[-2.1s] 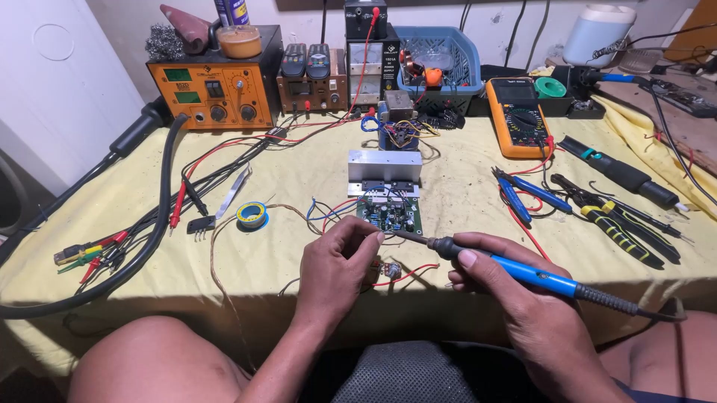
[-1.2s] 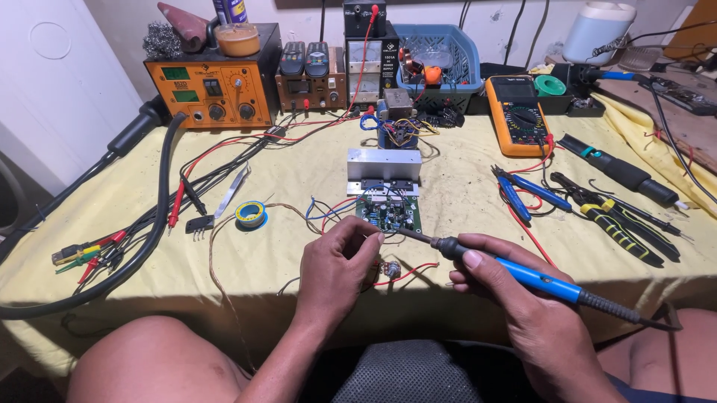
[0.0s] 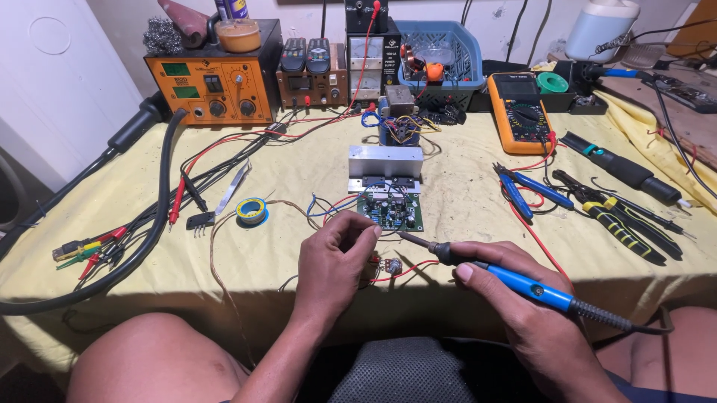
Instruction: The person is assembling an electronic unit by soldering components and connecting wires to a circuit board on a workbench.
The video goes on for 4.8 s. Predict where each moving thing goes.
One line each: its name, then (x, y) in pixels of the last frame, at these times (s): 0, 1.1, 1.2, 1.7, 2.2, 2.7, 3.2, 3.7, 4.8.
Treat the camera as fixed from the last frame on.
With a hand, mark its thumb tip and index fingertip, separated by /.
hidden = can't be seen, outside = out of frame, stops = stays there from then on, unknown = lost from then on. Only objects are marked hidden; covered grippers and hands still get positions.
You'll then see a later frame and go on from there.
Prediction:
blue soldering iron: (506, 278) (516, 270) (514, 271) (507, 277) (508, 277) (514, 275) (517, 272) (514, 270) (545, 254)
left hand: (375, 229)/(377, 239) (380, 233)/(380, 245) (379, 232)/(381, 244) (379, 233)/(380, 244) (380, 232)/(382, 244) (379, 233)/(381, 245) (378, 231)/(378, 243) (376, 228)/(375, 244) (352, 216)/(343, 214)
right hand: (461, 271)/(449, 251) (473, 256)/(463, 235) (471, 259)/(463, 238) (464, 265)/(454, 243) (464, 266)/(456, 242) (469, 262)/(462, 238) (477, 256)/(464, 238) (468, 259)/(458, 235) (502, 241)/(505, 209)

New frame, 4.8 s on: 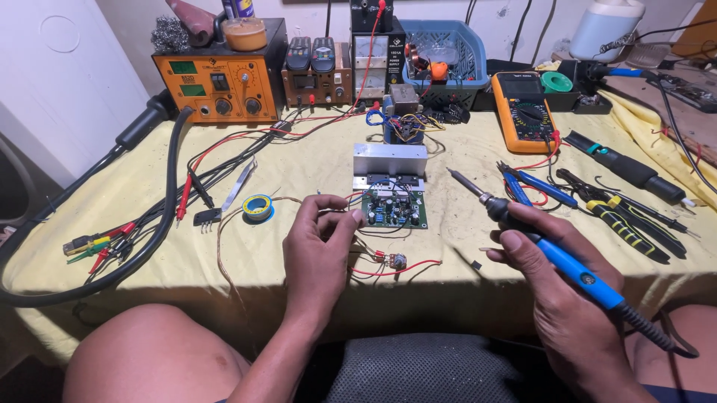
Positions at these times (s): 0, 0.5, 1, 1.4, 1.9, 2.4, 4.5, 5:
blue soldering iron: (549, 249) (578, 253) (578, 253) (580, 253) (582, 253) (586, 254) hidden hidden
potentiometer with attached wires: (397, 261) (397, 261) (397, 261) (397, 261) (397, 261) (397, 254) (396, 242) (402, 246)
left hand: (358, 212)/(348, 210) (352, 221)/(344, 207) (299, 207)/(299, 195) (293, 244)/(289, 267) (287, 272)/(271, 288) (300, 243)/(302, 242) (316, 201)/(301, 191) (321, 202)/(306, 191)
right hand: (507, 236)/(510, 205) (528, 231)/(537, 208) (532, 232)/(541, 211) (536, 231)/(541, 211) (543, 228)/(544, 210) (545, 232)/(546, 214) unknown

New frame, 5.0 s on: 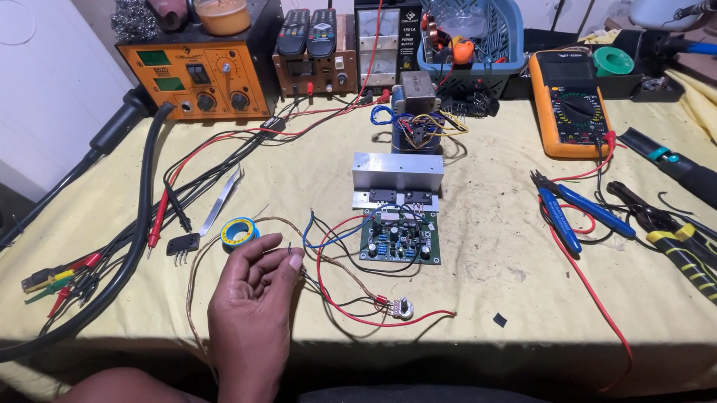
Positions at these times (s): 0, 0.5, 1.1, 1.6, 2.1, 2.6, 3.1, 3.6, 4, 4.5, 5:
green circuit board with heatsink: (399, 217) (399, 217) (399, 217) (399, 217) (399, 217) (399, 217) (396, 218) (397, 202) (395, 186) (394, 179) (410, 178)
potentiometer with attached wires: (401, 309) (398, 323) (389, 335) (388, 335) (390, 340) (399, 323) (393, 326) stops
left hand: (297, 258)/(281, 240) (292, 278)/(276, 252) (273, 312)/(272, 306) (260, 307)/(266, 296) (334, 323)/(335, 309) (337, 282)/(348, 273) (343, 298)/(352, 265) (281, 260)/(300, 243) (344, 245)/(344, 200) (347, 150)/(345, 144) (378, 140)/(376, 130)

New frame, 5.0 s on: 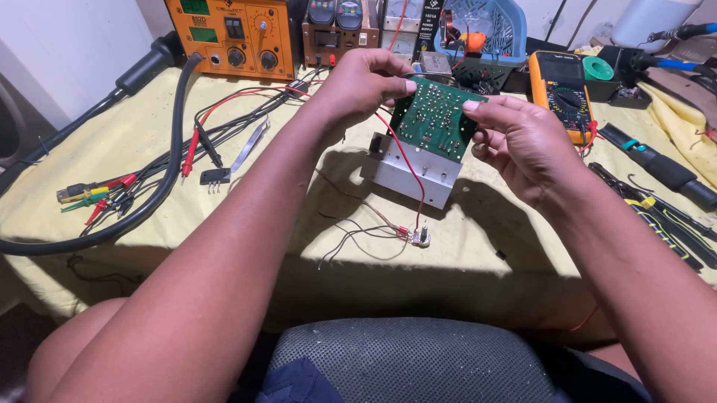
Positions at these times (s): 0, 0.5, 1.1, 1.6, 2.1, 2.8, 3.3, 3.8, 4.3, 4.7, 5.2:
green circuit board with heatsink: (426, 140) (425, 136) (429, 135) (417, 155) (413, 168) (412, 171) (409, 162) (401, 171) stops
potentiometer with attached wires: (419, 236) (419, 236) (419, 236) (419, 236) (419, 236) (419, 236) (419, 236) (419, 236) (412, 240) (349, 224) (338, 195)
left hand: (415, 89)/(415, 79) (412, 73)/(412, 57) (385, 149)/(369, 153) (395, 131)/(392, 88) (419, 137)/(447, 104) (384, 163)/(365, 159) (382, 167)/(376, 169) (368, 171)/(358, 165) (341, 216)/(360, 205) (298, 194)/(311, 196) (282, 172)/(292, 170)
right hand: (464, 109)/(485, 102) (465, 101)/(475, 107) (470, 105)/(468, 109) (448, 187)/(455, 189) (429, 209)/(419, 221) (475, 212)/(468, 190) (469, 211)/(463, 203) (463, 185)/(459, 174) (419, 254)/(415, 229) (382, 255)/(373, 236) (512, 225)/(489, 214)

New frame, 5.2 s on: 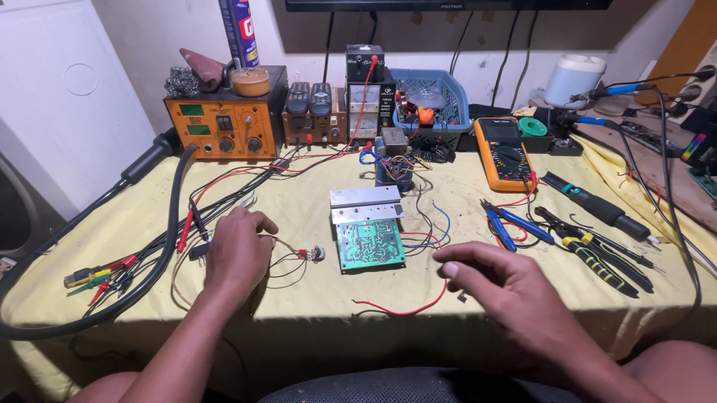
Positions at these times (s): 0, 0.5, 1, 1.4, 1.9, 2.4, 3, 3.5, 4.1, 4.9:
black and teal desoldering pump: (596, 205) (596, 205) (596, 205) (596, 205) (596, 205) (596, 205) (596, 205) (603, 192) (476, 260) (444, 288)
left hand: (264, 239)/(273, 236) (284, 258)/(300, 244) (315, 250)/(296, 229) (316, 249)/(295, 233) (314, 250)/(303, 243) (318, 253)/(310, 244) (316, 255)/(315, 252) (315, 254)/(307, 244) (476, 243)/(471, 246) (425, 212)/(462, 274)
right hand: (448, 268)/(432, 260) (558, 235)/(541, 231) (521, 267)/(511, 264) (520, 270)/(508, 265) (520, 269)/(509, 266) (521, 271)/(509, 267) (590, 211)/(578, 202) (605, 202)/(612, 186) (475, 291)/(481, 253) (540, 298)/(521, 280)

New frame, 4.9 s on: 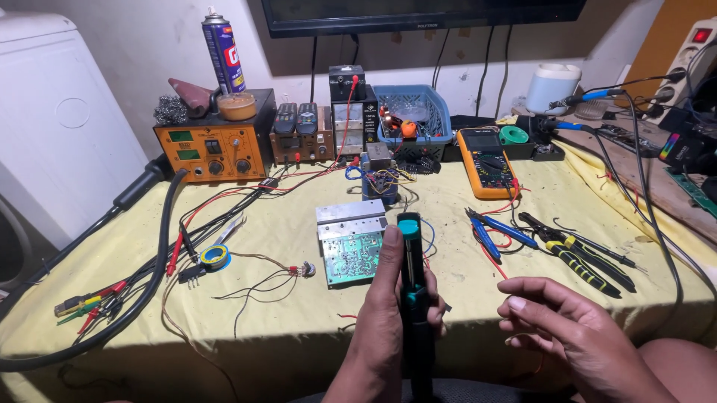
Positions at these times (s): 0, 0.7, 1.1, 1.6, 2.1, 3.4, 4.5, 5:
blue soldering iron: (594, 95) (594, 95) (594, 95) (579, 94) (609, 76) (481, 267) stops
black and teal desoldering pump: (416, 300) (404, 267) (369, 281) (347, 290) (297, 278) (291, 245) (287, 244) (280, 235)
left hand: (392, 226)/(432, 286) (395, 230)/(413, 248) (394, 295)/(392, 277) (374, 323)/(370, 303) (310, 278)/(307, 266) (310, 230)/(292, 227) (305, 231)/(286, 228) (280, 217)/(278, 217)
right hand: (517, 305)/(499, 288) (533, 289)/(516, 274) (589, 128)/(576, 129) (574, 100)/(575, 96) (609, 98)/(605, 80) (433, 271)/(427, 260) stops

